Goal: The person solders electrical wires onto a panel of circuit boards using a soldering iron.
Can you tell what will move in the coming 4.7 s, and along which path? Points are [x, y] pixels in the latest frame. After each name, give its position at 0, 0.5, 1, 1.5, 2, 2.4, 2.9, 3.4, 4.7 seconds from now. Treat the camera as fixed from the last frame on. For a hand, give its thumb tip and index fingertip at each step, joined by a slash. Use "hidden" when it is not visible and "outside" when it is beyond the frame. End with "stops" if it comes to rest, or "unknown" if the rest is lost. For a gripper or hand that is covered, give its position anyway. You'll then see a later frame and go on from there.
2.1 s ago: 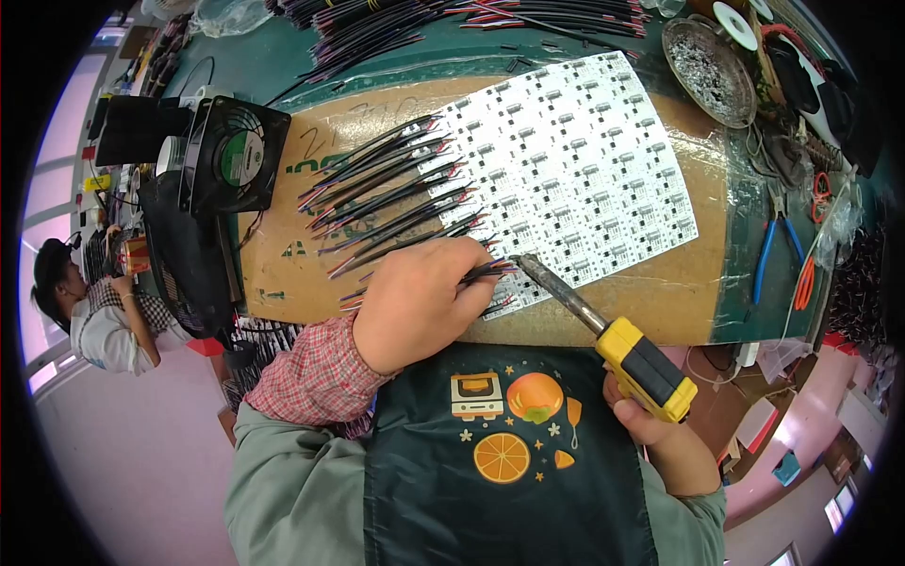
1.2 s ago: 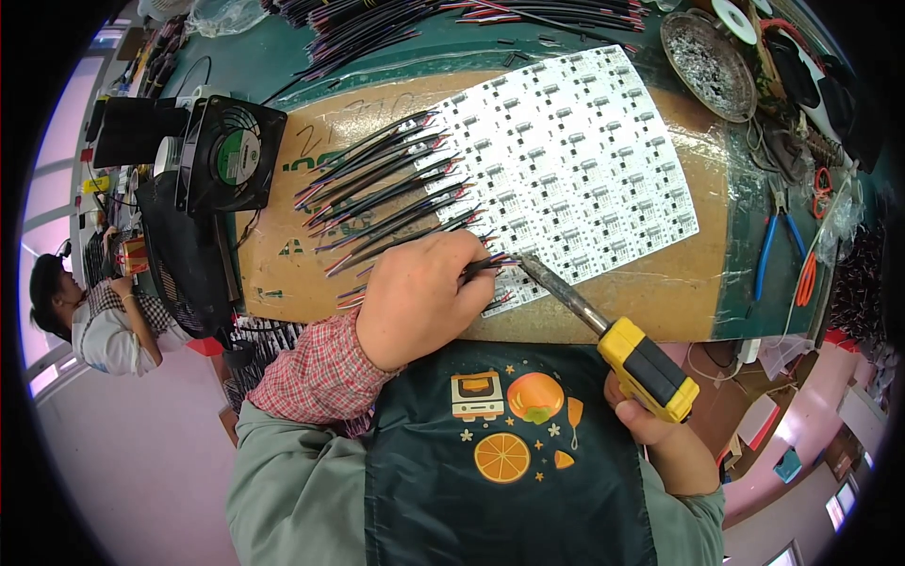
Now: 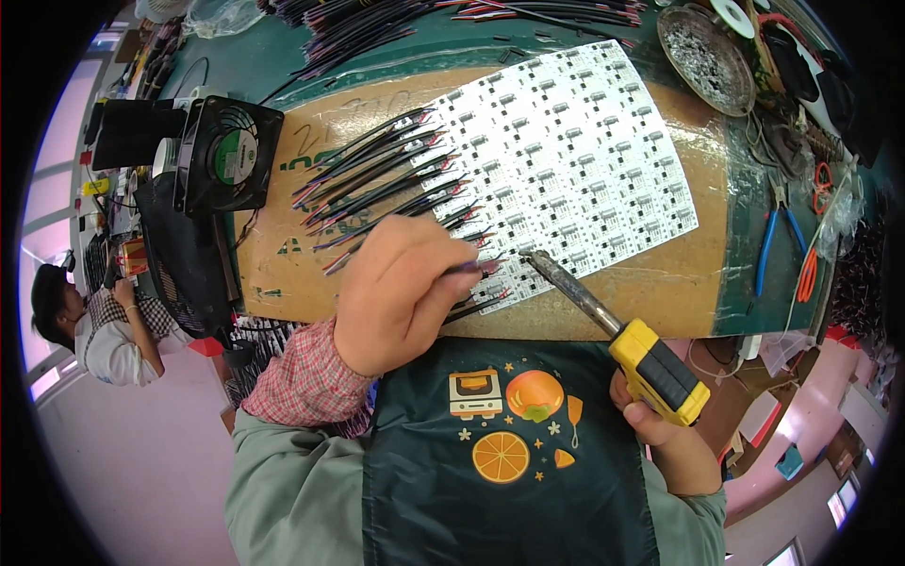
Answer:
yellow soldering gun: [639, 351] [638, 366] [629, 364] [633, 369] [630, 371] [630, 372] [706, 280] [711, 230] [703, 231]
bunch of black wires with purple tips: [461, 267] [479, 294] [481, 291] [482, 289] [478, 290] [480, 290] [487, 288] [362, 16] hidden
left hand: [472, 277]/[471, 254] [479, 304]/[484, 283] [489, 299]/[487, 284] [492, 298]/[486, 284] [493, 300]/[488, 282] [494, 300]/[487, 284] [491, 300]/[491, 281] [379, 23]/[375, 23] outside
right hand: [616, 409]/[623, 398] [620, 418]/[625, 407] [617, 417]/[616, 388] [615, 424]/[614, 388] [615, 425]/[616, 386] [617, 425]/[619, 387] [683, 367]/[664, 294] [707, 312]/[672, 248] [697, 316]/[663, 247]

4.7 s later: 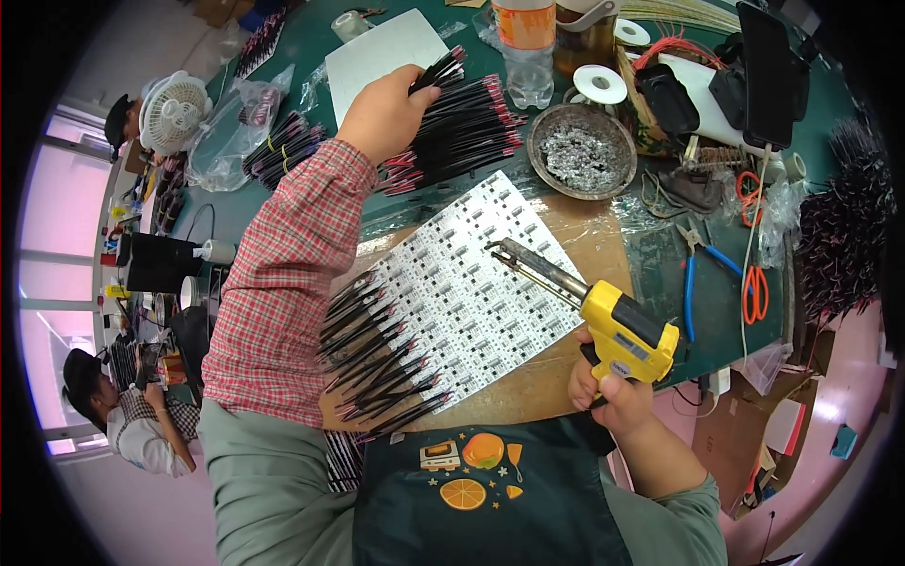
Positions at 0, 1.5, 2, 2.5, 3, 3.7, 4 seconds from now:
yellow soldering gun: [605, 308] [580, 300] [512, 251] [507, 264] [499, 263] [510, 258] [504, 268]
bunch of black wires with red and white tips: [431, 74] [375, 253] [369, 259] [381, 263] stops
left hand: [436, 91]/[421, 83] [394, 259]/[385, 253] [383, 262]/[375, 251] [394, 265]/[389, 253] [396, 267]/[382, 268] [399, 265]/[385, 264] [400, 265]/[389, 261]
right hand: [604, 384]/[577, 331] [579, 375]/[574, 322] [515, 333]/[522, 283] [512, 343]/[516, 293] [505, 333]/[511, 303] [508, 339]/[513, 297] [504, 353]/[513, 295]

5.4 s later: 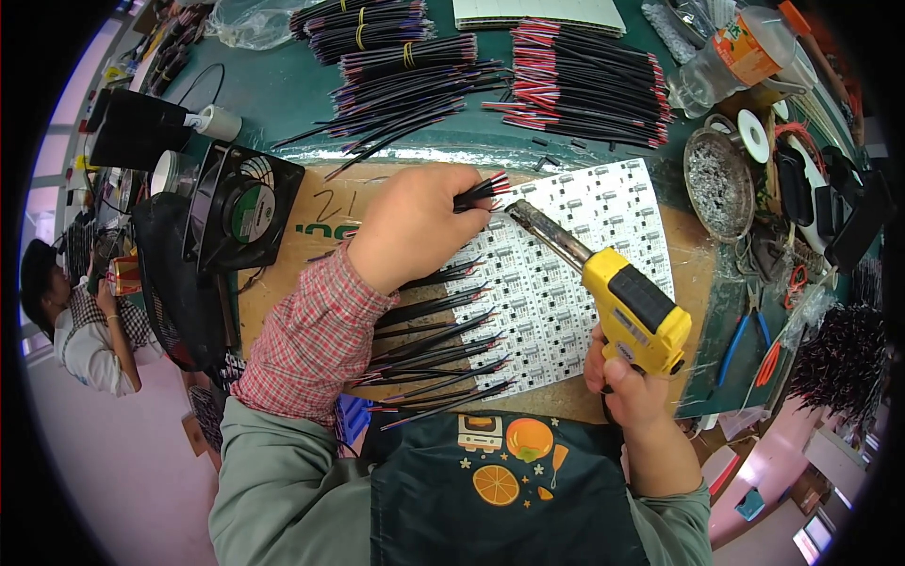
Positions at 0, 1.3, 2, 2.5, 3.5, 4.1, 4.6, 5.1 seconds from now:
yellow soldering gun: [609, 276] [615, 271] [616, 291] [612, 294] [610, 296] [611, 301] [604, 293] [610, 294]
bunch of black wires with red and white tips: [470, 197] [470, 229] [471, 227] [471, 231] hidden [469, 222] stops
left hand: [481, 218]/[475, 205] [485, 244]/[474, 216] [491, 246]/[475, 231] [490, 243]/[478, 230] unknown
right hand: [602, 367]/[592, 320] [606, 364]/[597, 302] [601, 380]/[600, 317] [600, 385]/[599, 319] [596, 386]/[594, 323] [600, 389]/[595, 332] [593, 382]/[590, 335] [600, 383]/[594, 322]

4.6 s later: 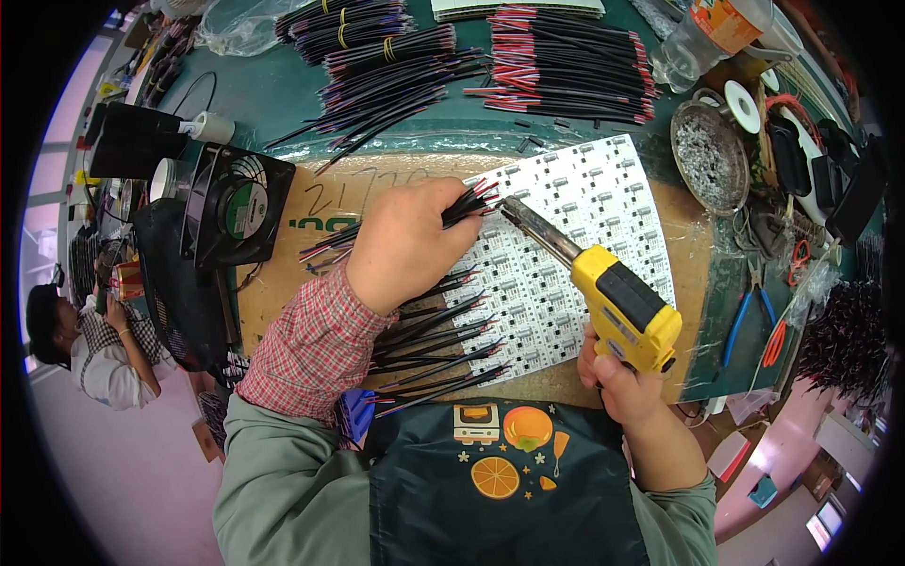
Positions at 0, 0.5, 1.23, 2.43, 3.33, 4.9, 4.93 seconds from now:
yellow soldering gun: [598, 273] [605, 274] hidden hidden [611, 285] [603, 308] [601, 308]
bunch of black wires with red and white tips: [458, 208] [459, 208] [459, 207] [459, 206] [455, 204] [469, 238] [469, 238]
left hand: [478, 220]/[459, 212] [476, 219]/[455, 211] [476, 219]/[456, 211] [473, 223]/[463, 213] [477, 223]/[466, 212] [483, 252]/[475, 233] [484, 251]/[474, 235]

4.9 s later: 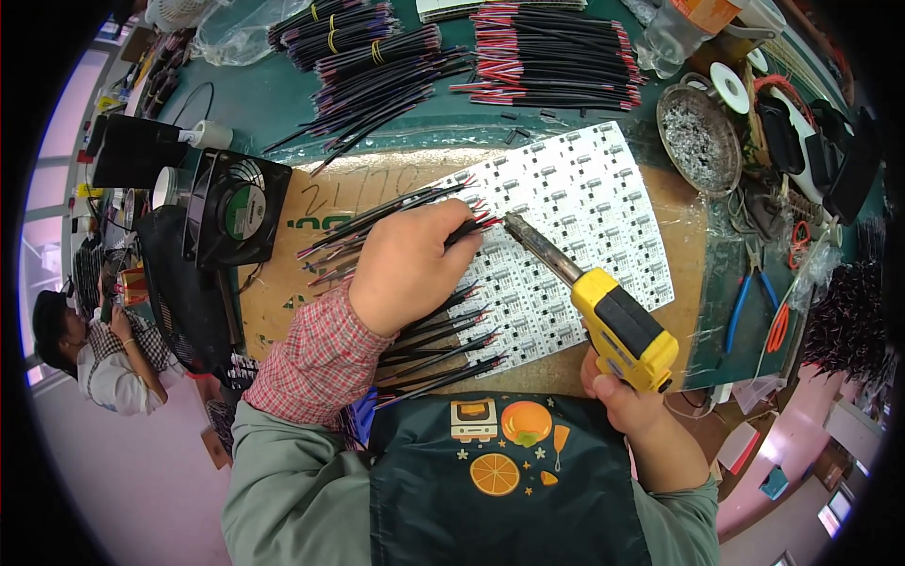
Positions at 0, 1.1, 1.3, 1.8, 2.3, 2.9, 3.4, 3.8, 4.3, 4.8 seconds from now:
right hand: [587, 383]/[590, 360] [590, 380]/[589, 325] [585, 382]/[586, 342] [581, 380]/[583, 350] [588, 381]/[594, 350] [587, 384]/[590, 359] [584, 383]/[586, 354] [590, 387]/[594, 357] [589, 389]/[593, 367] [584, 391]/[589, 365]

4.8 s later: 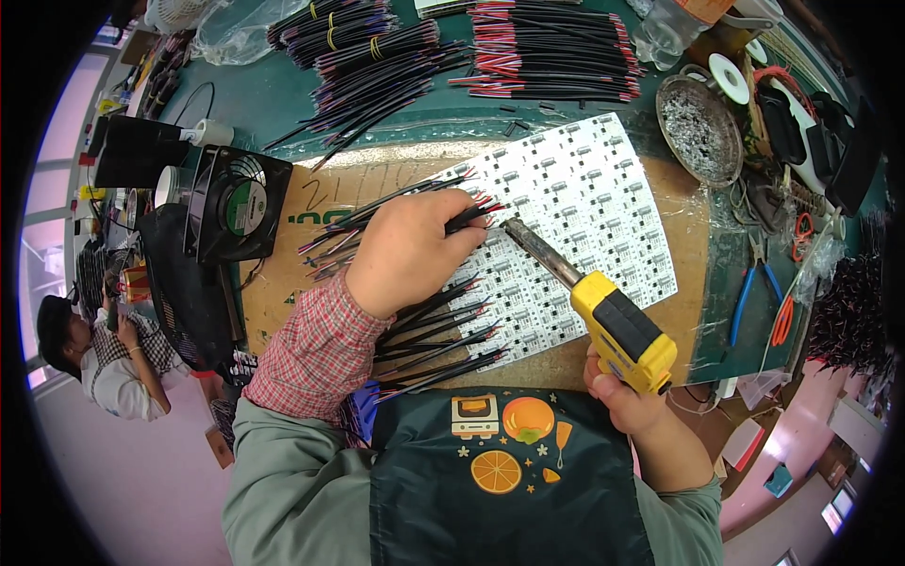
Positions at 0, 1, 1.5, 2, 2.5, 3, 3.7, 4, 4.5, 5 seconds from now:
yellow soldering gun: [597, 299] [611, 293] [615, 310] [602, 313] [616, 316] [612, 316] [605, 311] [614, 313] stops
bunch of black wires with red and white tips: [461, 218] [478, 241] [472, 249] stops
left hand: [478, 237]/[470, 219] [490, 254]/[486, 230] [483, 260]/[470, 245] stops
right hand: [587, 386]/[592, 359] [600, 384]/[597, 315] [599, 395]/[601, 362] [592, 398]/[597, 371] [600, 402]/[599, 362] [597, 400]/[596, 365] [593, 395]/[593, 361] [600, 397]/[598, 352] [601, 402]/[601, 363] [596, 402]/[595, 366]

